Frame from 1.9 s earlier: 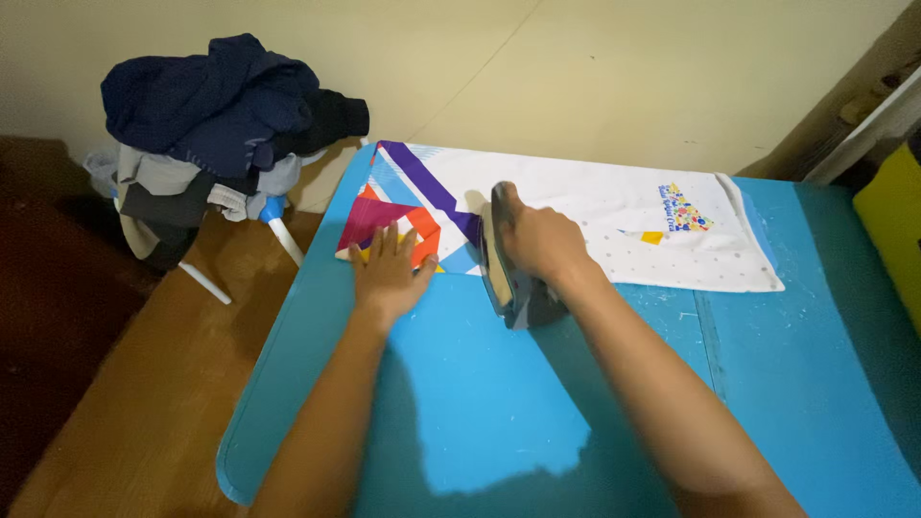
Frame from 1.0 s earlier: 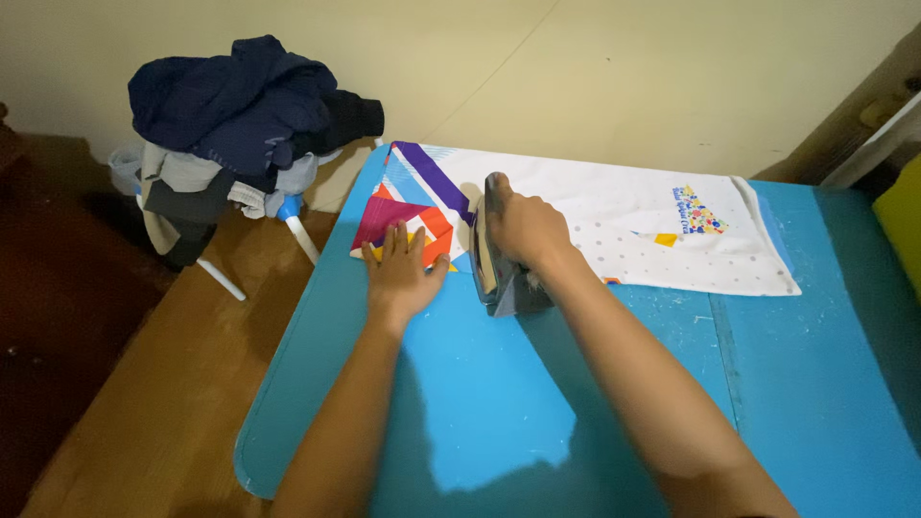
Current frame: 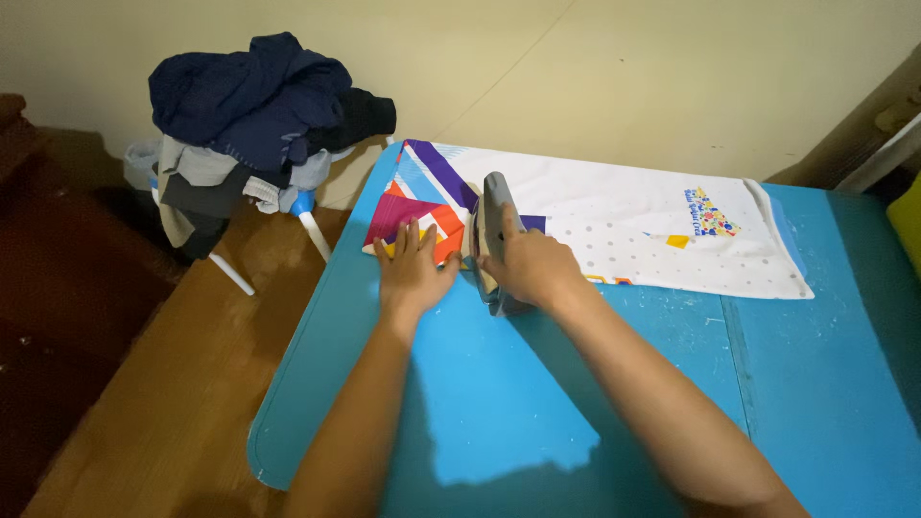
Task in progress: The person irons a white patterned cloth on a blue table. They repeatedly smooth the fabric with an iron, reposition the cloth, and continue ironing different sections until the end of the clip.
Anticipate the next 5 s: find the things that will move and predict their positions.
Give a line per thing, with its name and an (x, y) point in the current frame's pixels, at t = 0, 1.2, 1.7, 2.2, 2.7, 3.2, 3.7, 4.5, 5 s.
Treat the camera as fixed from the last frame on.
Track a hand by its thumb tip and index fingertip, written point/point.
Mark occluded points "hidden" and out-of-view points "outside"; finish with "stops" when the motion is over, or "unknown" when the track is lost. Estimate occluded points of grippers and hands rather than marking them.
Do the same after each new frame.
grey and cream clothes iron: (498, 246) (481, 250) (473, 252) (458, 232) (462, 247) (450, 234) (440, 228) (431, 225) (422, 238)
left hand: (456, 256)/(429, 224) (436, 250)/(427, 224) (433, 255)/(425, 226) (428, 252)/(421, 227) (407, 250)/(396, 229) (396, 246)/(387, 223) (396, 243)/(387, 222) (391, 246)/(383, 223) (385, 251)/(382, 225)
right hand: (485, 264)/(514, 204) (483, 250)/(494, 206) (472, 251)/(484, 206) (458, 227)/(465, 184) (460, 245)/(469, 202) (449, 231)/(457, 190) (440, 226)/(443, 184) (427, 221)/(432, 178) (420, 233)/(428, 190)

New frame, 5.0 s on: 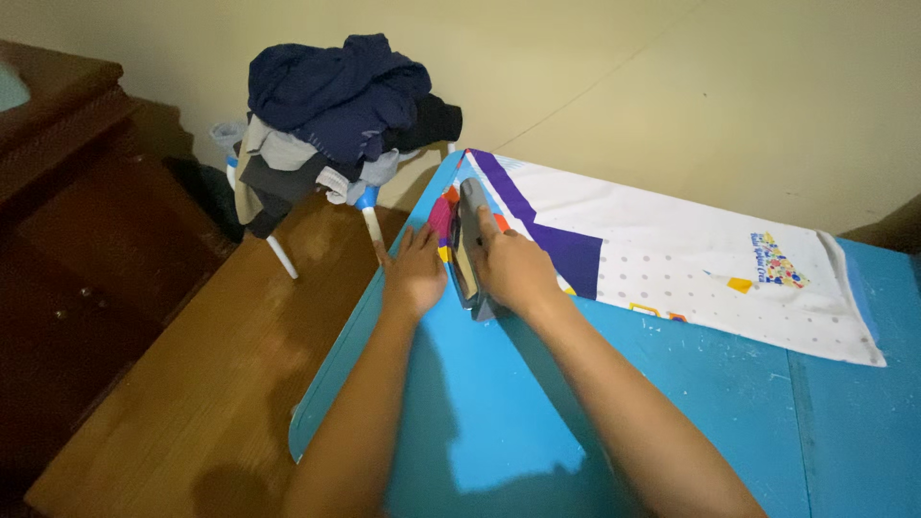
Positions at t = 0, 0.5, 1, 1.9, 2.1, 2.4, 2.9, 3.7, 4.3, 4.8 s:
grey and cream clothes iron: (475, 250) (468, 232) (463, 224) (452, 225) (449, 244) (444, 240) (459, 247) (478, 241) (491, 252) (497, 233)
left hand: (434, 259)/(433, 234) (433, 257)/(431, 234) (427, 250)/(425, 242) (417, 246)/(412, 231) (418, 246)/(411, 230) (415, 244)/(408, 230) (414, 246)/(410, 232) (412, 247)/(411, 236) (414, 252)/(416, 237) (453, 265)/(458, 245)
right hand: (474, 246)/(485, 205) (472, 232)/(480, 187) (466, 221)/(470, 177) (450, 222)/(461, 181) (445, 248)/(464, 197) (446, 238)/(456, 190) (469, 249)/(475, 201) (480, 240)/(492, 194) (493, 251)/(505, 206) (497, 231)/(509, 189)

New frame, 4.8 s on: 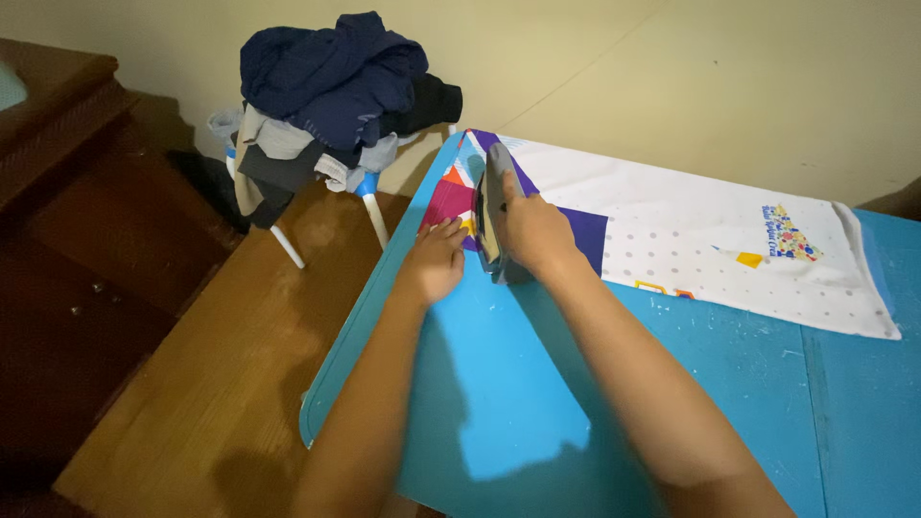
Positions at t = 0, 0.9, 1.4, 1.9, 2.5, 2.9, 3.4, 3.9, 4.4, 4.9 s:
grey and cream clothes iron: (501, 216) (516, 221) (526, 238) (533, 233) (540, 227) (554, 251) (554, 230) (568, 252) (570, 244) (580, 245)
left hand: (457, 249)/(463, 229) (457, 249)/(464, 231) (457, 249)/(462, 231) (456, 251)/(462, 232) (455, 250)/(460, 232) (455, 251)/(462, 233) (455, 251)/(461, 232) (457, 252)/(461, 233) (456, 255)/(460, 235) (505, 254)/(499, 229)
right hand: (501, 214)/(514, 172) (518, 217)/(528, 176) (530, 238)/(544, 190) (538, 236)/(548, 186) (548, 227)/(556, 180) (561, 254)/(571, 201) (562, 234)/(572, 184) (578, 261)/(591, 208) (581, 247)/(588, 200) (591, 250)/(600, 201)

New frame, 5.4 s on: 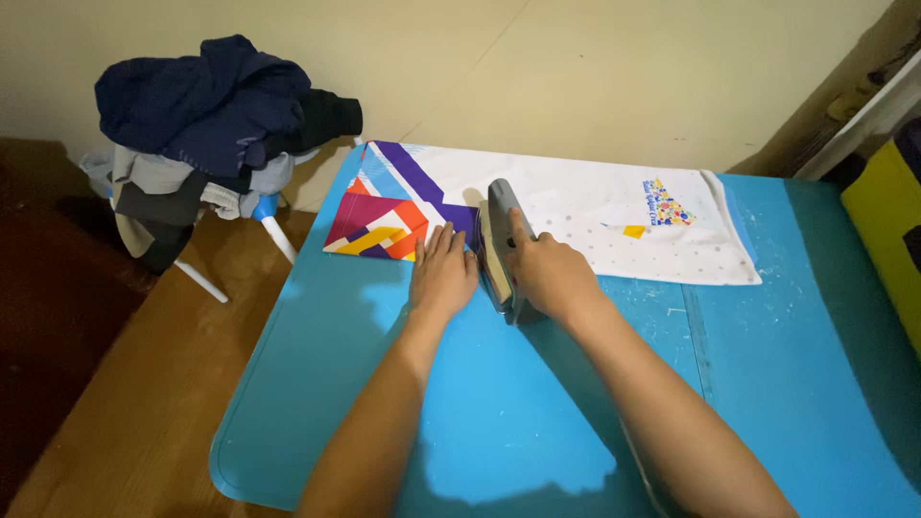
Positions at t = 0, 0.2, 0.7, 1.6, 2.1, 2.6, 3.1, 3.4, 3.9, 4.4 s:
grey and cream clothes iron: (504, 253) (506, 253) (507, 241) (528, 240) (535, 247) (549, 262) (560, 247) (577, 267) (584, 248) (602, 269)
right hand: (516, 268)/(521, 206) (516, 269)/(522, 206) (517, 252)/(522, 195) (537, 249)/(542, 194) (540, 252)/(552, 203) (560, 269)/(567, 218) (565, 252)/(576, 201) (586, 275)/(592, 220) (593, 260)/(596, 199) (615, 274)/(619, 230)

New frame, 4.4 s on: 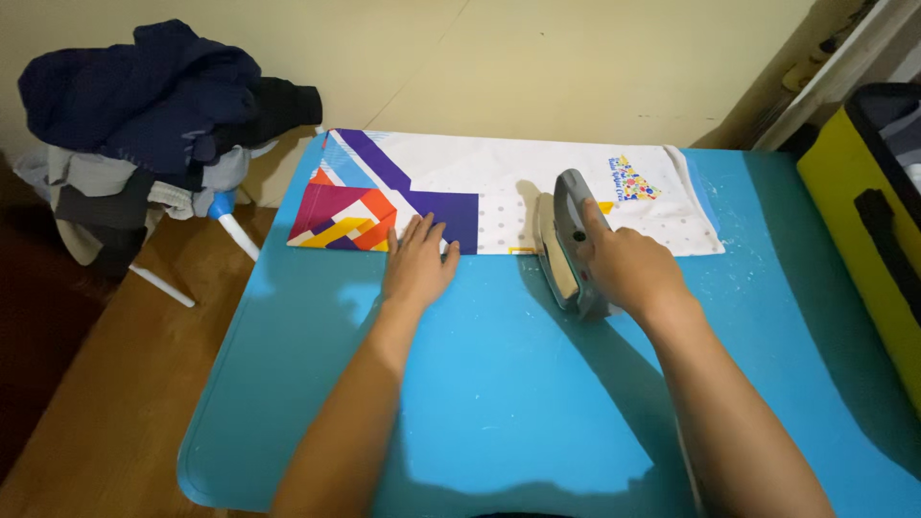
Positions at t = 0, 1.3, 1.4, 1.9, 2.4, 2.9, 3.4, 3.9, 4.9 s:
grey and cream clothes iron: (573, 246) (595, 244) (601, 253) (603, 238) (614, 249) (639, 253) (635, 237) (650, 246) (670, 223)
left hand: (455, 244)/(439, 222) (510, 257)/(512, 238) (533, 249)/(535, 227) (556, 244)/(546, 221) (555, 247)/(555, 218) stops
right hand: (586, 250)/(587, 205) (607, 250)/(611, 206) (616, 259)/(618, 208) (618, 241)/(622, 192) (632, 260)/(632, 207) (658, 259)/(657, 209) (646, 242)/(647, 192) (668, 251)/(665, 205) (683, 229)/(687, 178)

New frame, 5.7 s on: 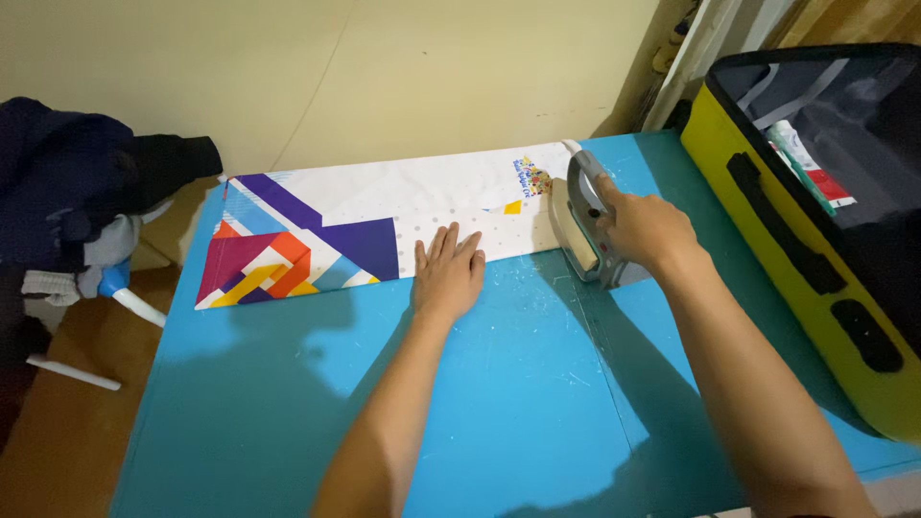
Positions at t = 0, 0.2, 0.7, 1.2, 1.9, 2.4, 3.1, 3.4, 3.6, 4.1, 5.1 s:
grey and cream clothes iron: (590, 222) (601, 235) (608, 221) (632, 236) (648, 237) (661, 236) (673, 244) (671, 239) (670, 236) (696, 110) (684, 126)
right hand: (602, 226)/(593, 175) (611, 239)/(604, 192) (623, 220)/(611, 173) (648, 240)/(636, 189) (660, 241)/(657, 188) (676, 240)/(673, 186) (687, 254)/(685, 195) (676, 229)/(692, 189) (664, 215)/(703, 212) (719, 136)/(753, 113) (622, 173)/(632, 158)

